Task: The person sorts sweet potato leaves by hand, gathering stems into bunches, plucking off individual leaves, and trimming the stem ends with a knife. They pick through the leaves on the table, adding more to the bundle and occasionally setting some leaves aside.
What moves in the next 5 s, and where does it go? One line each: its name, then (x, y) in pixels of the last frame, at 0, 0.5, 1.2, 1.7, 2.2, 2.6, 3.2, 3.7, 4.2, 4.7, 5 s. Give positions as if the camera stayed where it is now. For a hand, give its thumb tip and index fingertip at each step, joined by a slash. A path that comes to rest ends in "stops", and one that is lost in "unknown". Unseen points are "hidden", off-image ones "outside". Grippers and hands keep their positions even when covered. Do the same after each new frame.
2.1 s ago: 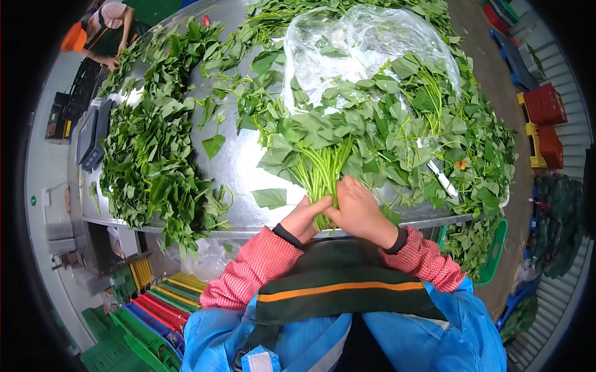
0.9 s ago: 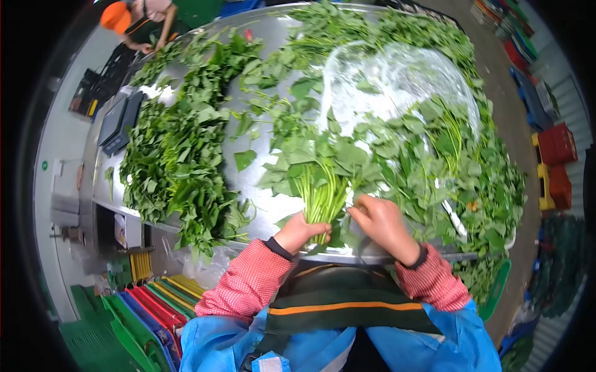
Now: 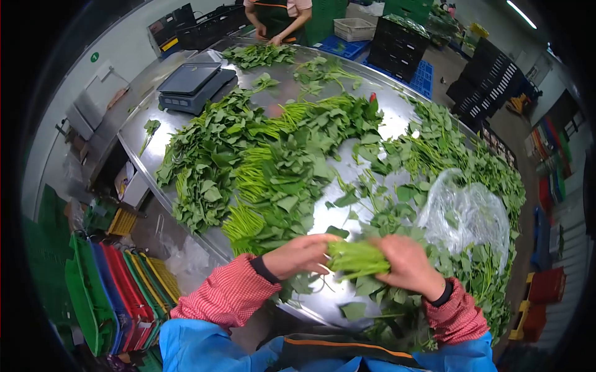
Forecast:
thick bunch of sweet potato leaves: (391, 265) (297, 79) (270, 88) hidden hidden hidden hidden hidden hidden hidden hidden
bunch of leafy sweet potato stems: (484, 267) (484, 267) (484, 267) (484, 267) (483, 268) (492, 277) (503, 265) (446, 298) (425, 314) (429, 327) (442, 309)
left hand: (326, 251)/(339, 248) (235, 230)/(264, 223) (227, 222)/(262, 219) (315, 282)/(348, 267) (439, 308)/(438, 300) (458, 316)/(455, 313) (457, 319)/(456, 308) (466, 301)/(480, 296) (459, 308)/(457, 306) (462, 319)/(466, 310) (463, 307)/(476, 294)
right hand: (379, 270)/(371, 239) (286, 74)/(292, 60) (257, 127)/(259, 105) (419, 257)/(429, 248) (480, 292)/(486, 293) (491, 293)/(490, 294) (502, 291)/(508, 283) (477, 326)/(477, 315) (466, 342)/(469, 339) (465, 327)/(466, 327) (475, 325)/(477, 326)

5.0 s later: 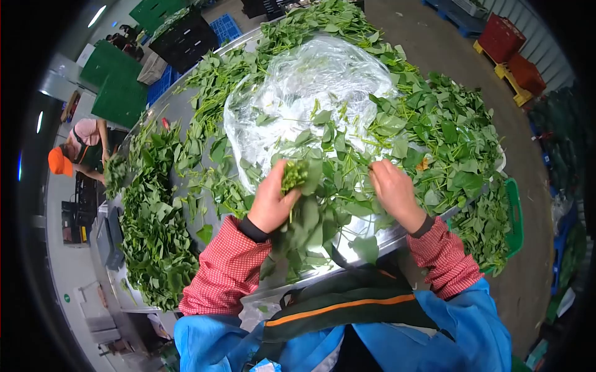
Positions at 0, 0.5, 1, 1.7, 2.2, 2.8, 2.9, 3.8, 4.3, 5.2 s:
bunch of leafy sweet potato stems: (300, 206) (301, 167) (281, 178) (274, 204) (266, 197) (252, 197) (241, 198) (253, 213) (259, 206) (245, 205)
left hand: (297, 191)/(293, 166) (290, 241)/(285, 223) (284, 233)/(289, 224) (286, 214)/(289, 210) (279, 207)/(285, 207) (264, 208)/(268, 203) (252, 207)/(258, 202) (265, 216)/(268, 218) (283, 213)/(285, 214) (268, 212)/(271, 208)
right hand: (378, 174)/(381, 172) (368, 184)/(371, 178) (299, 201)/(307, 201) (295, 222)/(300, 217) (308, 256)/(308, 248) (317, 235)/(319, 228) (328, 254)/(327, 239) (313, 187)/(317, 182) (291, 222)/(295, 219) (302, 190)/(311, 187)

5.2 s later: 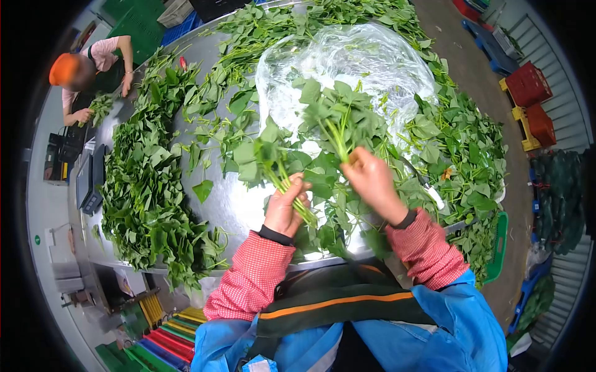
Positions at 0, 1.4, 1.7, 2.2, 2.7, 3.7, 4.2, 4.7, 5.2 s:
bunch of leafy sweet potato stems: (272, 167) (296, 170) (287, 153) (283, 160) (246, 159) (281, 162) (245, 160) (272, 164) (260, 148)
left hand: (298, 180)/(302, 177) (310, 181)/(316, 181) (317, 173)/(314, 170) (309, 180)/(306, 177) (274, 177)/(271, 174) (313, 179)/(309, 174) (283, 175)/(281, 173) (295, 184)/(297, 182) (296, 167)/(294, 166)
right hand: (344, 166)/(353, 165) (363, 156)/(369, 151) (349, 173)/(355, 172) (349, 186)/(347, 194) (342, 215)/(348, 211) (351, 175)/(359, 170) (334, 234)/(338, 223) (348, 133)/(357, 136) (363, 126)/(363, 131)

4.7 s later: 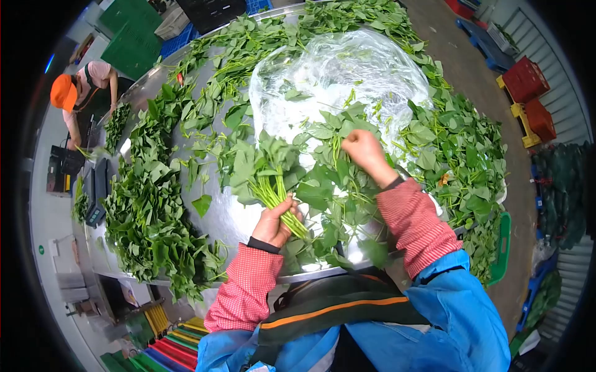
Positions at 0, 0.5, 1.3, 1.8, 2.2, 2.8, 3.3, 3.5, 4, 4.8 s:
bunch of leafy sweet potato stems: (265, 179) (252, 165) (268, 169) (254, 172) (273, 176) (274, 191) (254, 184) (270, 209) (274, 209) (255, 213)
left hand: (289, 198)/(291, 196) (287, 183)/(286, 181) (299, 187)/(292, 185) (284, 189)/(278, 188) (297, 196)/(294, 192) (290, 212)/(299, 212) (237, 223)/(234, 211) (221, 228)/(219, 214) (249, 236)/(245, 229) (241, 253)/(246, 248)
right hand: (341, 144)/(350, 147) (354, 138)/(354, 142) (334, 181)/(338, 187) (324, 187)/(323, 193) (308, 192)/(315, 193) (315, 216)/(316, 214) (300, 253)/(302, 246) (294, 263)/(290, 251) (307, 166)/(305, 152) (205, 248)/(171, 215)

